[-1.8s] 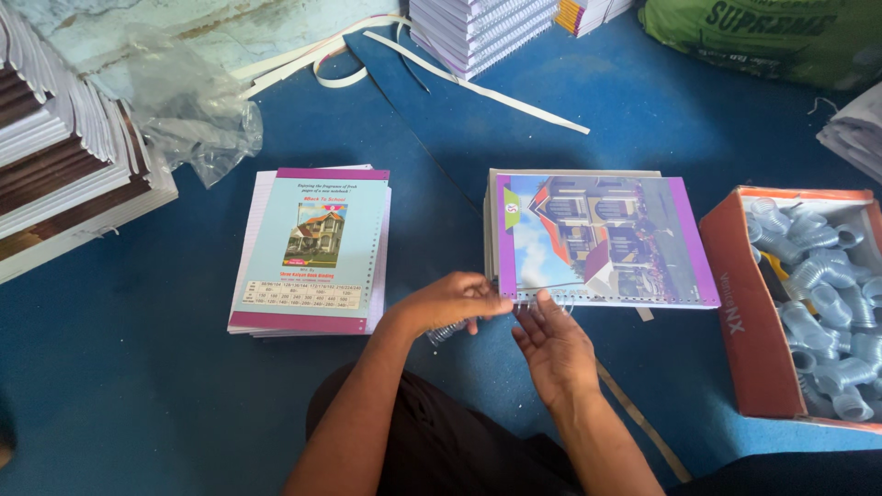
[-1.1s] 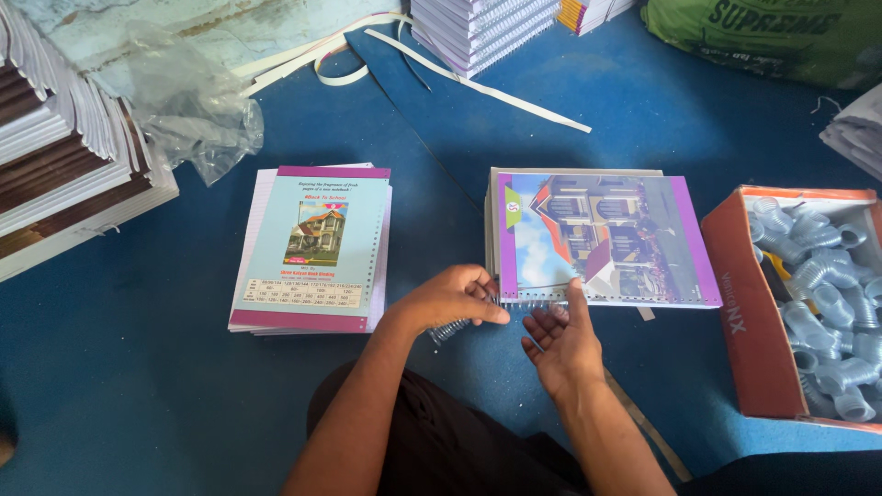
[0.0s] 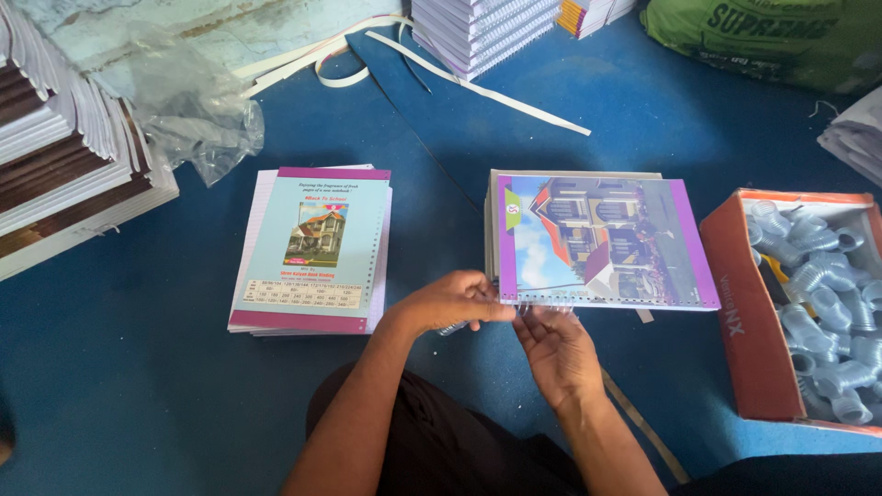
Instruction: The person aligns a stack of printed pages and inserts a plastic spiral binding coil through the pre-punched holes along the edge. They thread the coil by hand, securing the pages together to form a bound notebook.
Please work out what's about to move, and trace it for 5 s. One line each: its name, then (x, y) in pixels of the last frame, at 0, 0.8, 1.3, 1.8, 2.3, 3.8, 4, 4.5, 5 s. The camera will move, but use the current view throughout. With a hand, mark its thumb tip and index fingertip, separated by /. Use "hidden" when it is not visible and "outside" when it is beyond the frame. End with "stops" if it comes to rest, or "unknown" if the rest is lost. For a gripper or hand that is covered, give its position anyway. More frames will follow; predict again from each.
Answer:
left hand: (508, 312)/(495, 303) (506, 322)/(497, 302) (508, 320)/(498, 300) (509, 311)/(499, 307) (511, 316)/(508, 297) (508, 304)/(498, 312) (508, 292)/(497, 316) (506, 293)/(493, 290) (542, 330)/(545, 333)
right hand: (537, 308)/(542, 293) (551, 291)/(543, 299) (581, 291)/(553, 291) (583, 288)/(555, 306) (553, 294)/(551, 289) (557, 285)/(540, 297) (591, 298)/(555, 290) (588, 293)/(564, 293) (582, 280)/(543, 301)

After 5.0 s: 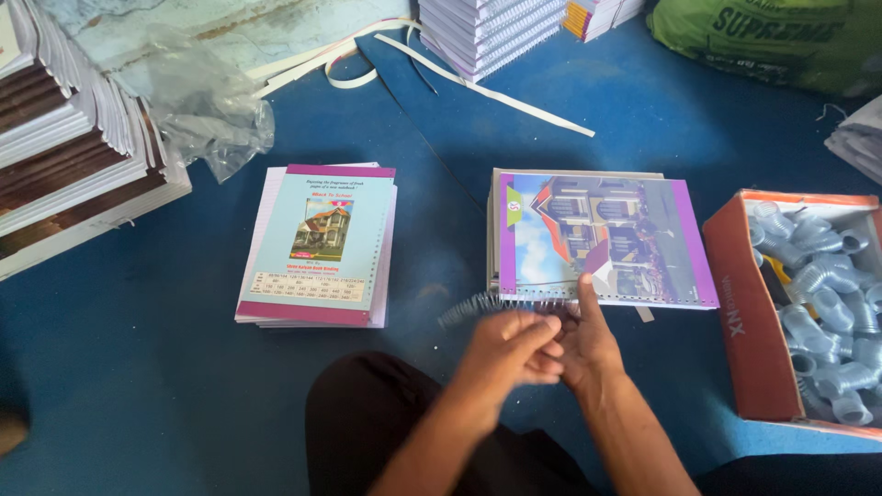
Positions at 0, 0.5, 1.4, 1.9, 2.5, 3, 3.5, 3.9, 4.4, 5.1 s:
clear plastic spiral binding coil: (507, 302) (513, 298) (516, 296) (519, 299) stops
left hand: (545, 323)/(550, 327) (521, 293)/(509, 284) (531, 285)/(529, 289) (522, 292)/(523, 285) (524, 286)/(531, 295) (519, 298)/(520, 295) (524, 286)/(523, 297) (529, 297)/(525, 293) (531, 287)/(528, 292) (526, 297)/(522, 289)
right hand: (589, 276)/(550, 297) (598, 274)/(564, 287) (582, 295)/(568, 296) (575, 295)/(585, 305) (603, 301)/(575, 304) (599, 293)/(577, 299) (577, 298)/(576, 285) (585, 285)/(566, 290) (601, 284)/(571, 295) (603, 291)/(577, 293)

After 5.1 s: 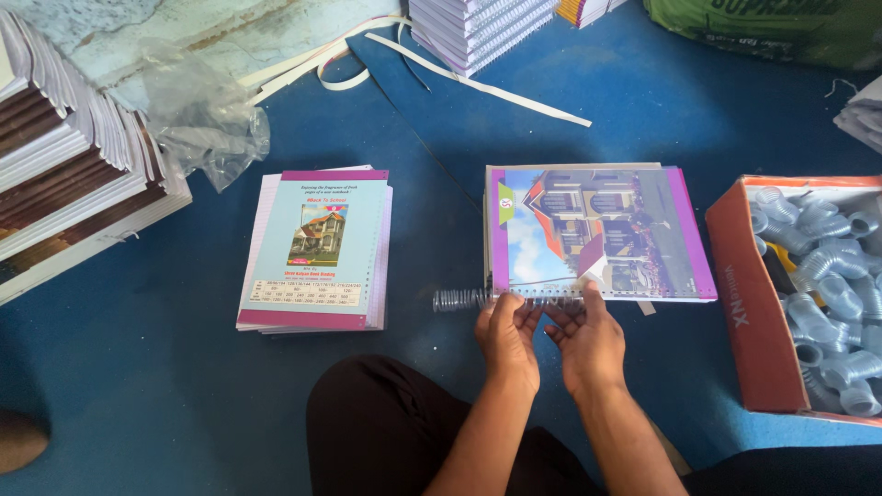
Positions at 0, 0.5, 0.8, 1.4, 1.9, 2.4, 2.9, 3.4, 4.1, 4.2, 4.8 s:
left hand: (516, 296)/(513, 287) (517, 286)/(518, 289) (511, 280)/(517, 287) (519, 277)/(521, 289) (524, 283)/(524, 288) (520, 283)/(518, 281) (516, 281)/(513, 278) (512, 283)/(511, 286) stops
right hand: (594, 287)/(569, 289) (580, 289)/(566, 279) (562, 299)/(567, 289) (555, 298)/(561, 283) (559, 296)/(557, 295) (557, 290)/(555, 296) (586, 290)/(563, 292) (599, 277)/(564, 296) (575, 287)/(559, 282) (564, 294)/(559, 283) (564, 296)/(558, 292)

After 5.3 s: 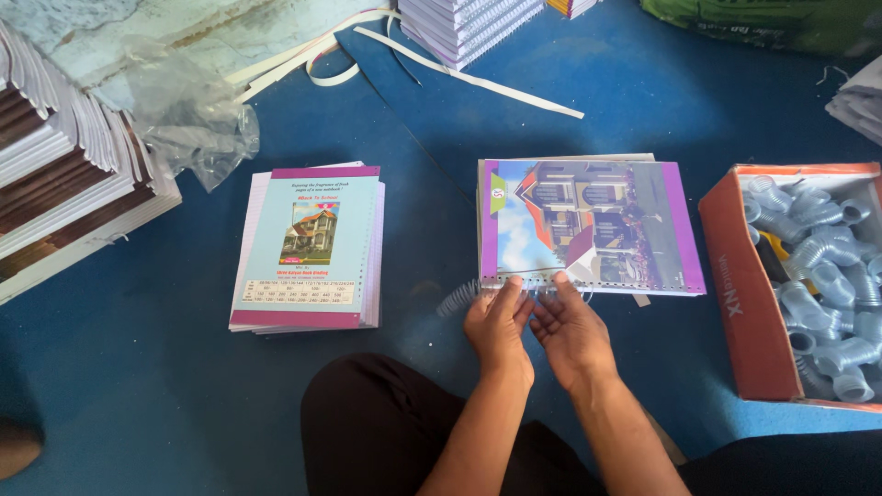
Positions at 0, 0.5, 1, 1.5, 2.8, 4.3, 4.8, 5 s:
left hand: (513, 281)/(510, 281) (498, 280)/(500, 273) (491, 271)/(498, 274) (497, 278)/(496, 276) (508, 279)/(506, 278) (510, 272)/(507, 280) (510, 281)/(509, 276) (513, 272)/(511, 283)
right hand: (565, 280)/(549, 286) (600, 272)/(564, 296) (561, 288)/(563, 278) (569, 276)/(558, 279) (561, 278)/(556, 284) (571, 291)/(564, 269) (576, 273)/(557, 274) (556, 292)/(560, 274)

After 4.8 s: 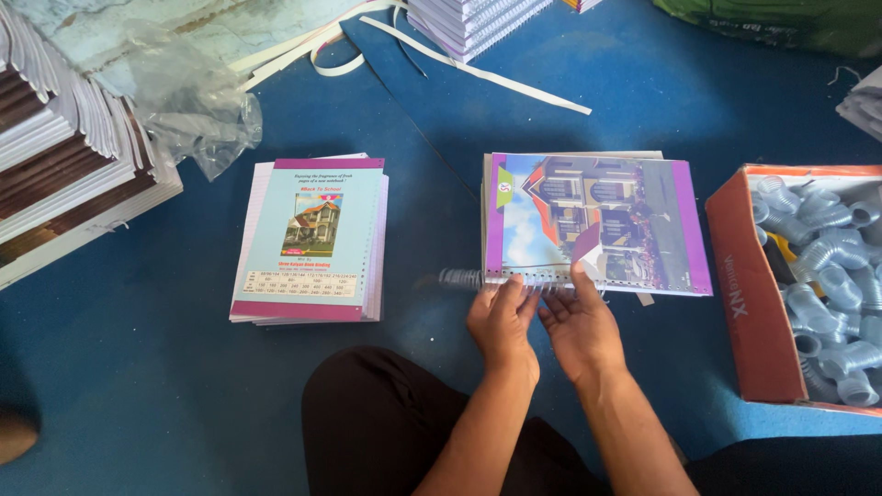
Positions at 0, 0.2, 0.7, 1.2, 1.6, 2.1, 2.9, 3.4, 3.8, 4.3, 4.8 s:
left hand: (514, 278)/(513, 274) (517, 269)/(514, 280) (519, 278)/(516, 276) (503, 273)/(510, 272) (510, 266)/(513, 279) (509, 279)/(509, 273) (511, 274)/(512, 276) (494, 274)/(502, 273) (500, 263)/(506, 279) (513, 276)/(513, 272) (505, 274)/(507, 271)
right hand: (581, 271)/(561, 272) (561, 290)/(564, 273) (568, 273)/(557, 282) (577, 271)/(566, 283) (620, 286)/(593, 274) (619, 263)/(578, 288) (590, 267)/(567, 278) (576, 280)/(570, 284) (599, 281)/(579, 273) (598, 270)/(578, 288) (625, 283)/(600, 273)

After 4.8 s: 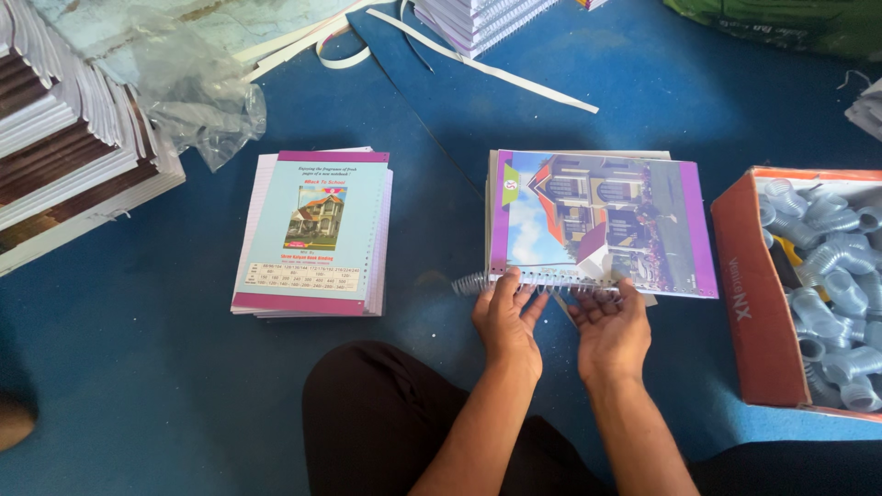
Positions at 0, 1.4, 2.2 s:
right hand: (633, 283)/(607, 273) (612, 289)/(591, 271) (609, 269)/(582, 276)

